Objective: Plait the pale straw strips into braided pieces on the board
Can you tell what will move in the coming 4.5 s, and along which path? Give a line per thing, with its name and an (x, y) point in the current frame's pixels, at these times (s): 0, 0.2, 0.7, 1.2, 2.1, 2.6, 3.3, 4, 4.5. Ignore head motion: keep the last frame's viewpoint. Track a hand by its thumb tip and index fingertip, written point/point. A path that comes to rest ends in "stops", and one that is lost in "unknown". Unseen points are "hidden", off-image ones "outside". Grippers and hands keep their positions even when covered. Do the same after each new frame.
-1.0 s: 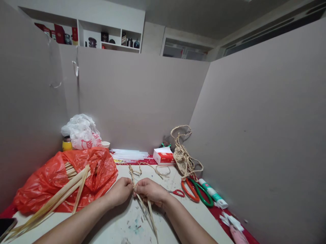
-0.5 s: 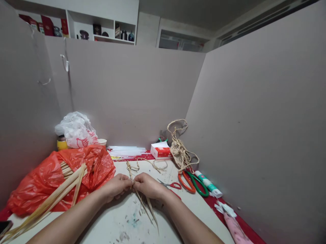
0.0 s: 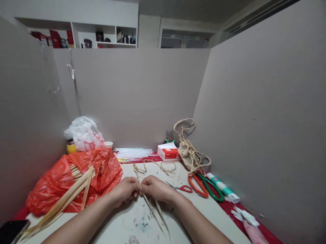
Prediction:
left hand: (141, 187)/(139, 189) (139, 189)/(137, 190) (140, 187)/(137, 192) (141, 188)/(136, 191) (142, 184)/(136, 187) (143, 184)/(141, 190) (143, 191)/(143, 192) (141, 186)/(140, 192) (139, 189)/(139, 197)
right hand: (138, 187)/(143, 195) (138, 189)/(141, 195) (141, 190)/(145, 195) (145, 190)/(148, 193) (142, 180)/(147, 190) (139, 182)/(146, 192) (139, 186)/(144, 189) (140, 188)/(142, 192) (143, 194)/(143, 200)

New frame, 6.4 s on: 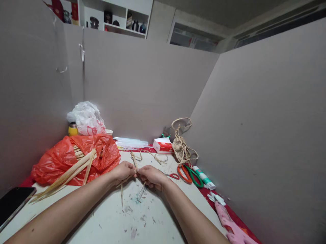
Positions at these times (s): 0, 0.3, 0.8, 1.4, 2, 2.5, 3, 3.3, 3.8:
left hand: (138, 174)/(137, 176) (138, 174)/(138, 178) (137, 173)/(134, 179) (139, 164)/(136, 168) (137, 171)/(137, 177) (139, 173)/(134, 177) (142, 172)/(137, 174) (143, 172)/(138, 175) (144, 173)/(140, 176)
right hand: (137, 171)/(137, 178) (138, 172)/(140, 182) (138, 174)/(140, 177) (140, 174)/(141, 174) (141, 176)/(143, 180) (145, 175)/(147, 179) (140, 184)/(143, 188) (142, 166)/(142, 173) (142, 173)/(145, 178)

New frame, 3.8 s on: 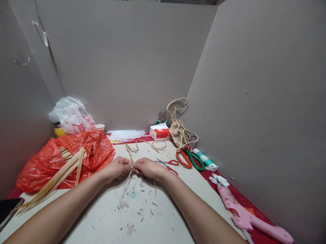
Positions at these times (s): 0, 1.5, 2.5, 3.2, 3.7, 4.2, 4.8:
wide pale straw strip: (79, 167) (79, 167) (75, 177) (88, 170) (130, 190) (105, 178) (94, 184)
long thin straw sliver: hidden hidden hidden hidden hidden (135, 242) (129, 219)
left hand: (136, 167)/(132, 171) (131, 170)/(134, 175) (79, 156)/(71, 164) (89, 155)/(85, 157) (136, 170)/(130, 163) (113, 167)/(113, 161) (122, 217)/(123, 220)

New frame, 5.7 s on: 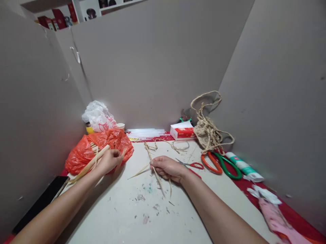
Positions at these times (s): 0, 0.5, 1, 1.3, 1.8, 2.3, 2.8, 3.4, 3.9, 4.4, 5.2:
wide pale straw strip: (117, 167) (147, 187) (148, 188) (146, 179) (150, 183) (146, 185) (141, 181) (132, 187) (139, 176) (137, 177) (131, 178)
left hand: (123, 158)/(120, 162) (151, 167)/(146, 168) (151, 166)/(147, 168) (150, 160)/(145, 163) unknown

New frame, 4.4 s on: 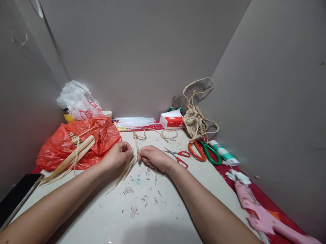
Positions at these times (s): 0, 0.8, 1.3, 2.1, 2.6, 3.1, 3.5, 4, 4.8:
wide pale straw strip: (124, 172) (119, 173) (130, 174) (130, 177) (120, 181) (126, 188) (152, 175) stops
left hand: (137, 153)/(133, 154) (137, 155)/(132, 153) (136, 157)/(134, 156) (137, 157)/(135, 158) (134, 155)/(138, 157) (137, 158)/(139, 159) (135, 151)/(136, 157) (139, 156)/(135, 160) (144, 156)/(139, 160)

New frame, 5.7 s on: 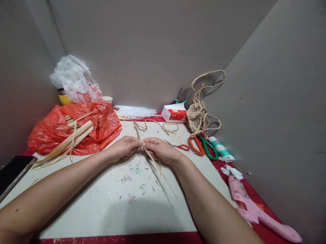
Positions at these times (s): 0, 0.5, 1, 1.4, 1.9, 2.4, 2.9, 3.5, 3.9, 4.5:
pale straw braid: (140, 141) (139, 143) (137, 143) (136, 145) (135, 143) (134, 144) (134, 143) (135, 143) stops
wide pale straw strip: (154, 163) (155, 168) (152, 167) (150, 167) (150, 165) (149, 167) (157, 168) (146, 174) (144, 178) (150, 176)
left hand: (143, 144)/(141, 149) (142, 145)/(138, 150) (140, 145)/(134, 148) (139, 145)/(135, 148) (137, 146)/(135, 149) (138, 145)/(135, 149) (138, 145)/(136, 151) (133, 150)/(132, 154) (135, 151)/(138, 152) (132, 141)/(134, 136)
right hand: (141, 144)/(142, 150) (147, 147)/(149, 151) (137, 155)/(137, 162) (142, 141)/(145, 146) (138, 143)/(143, 149) (140, 142)/(143, 144) (134, 144)/(139, 151) (135, 147)/(135, 151) (135, 146)/(140, 150) (136, 148)/(136, 149)

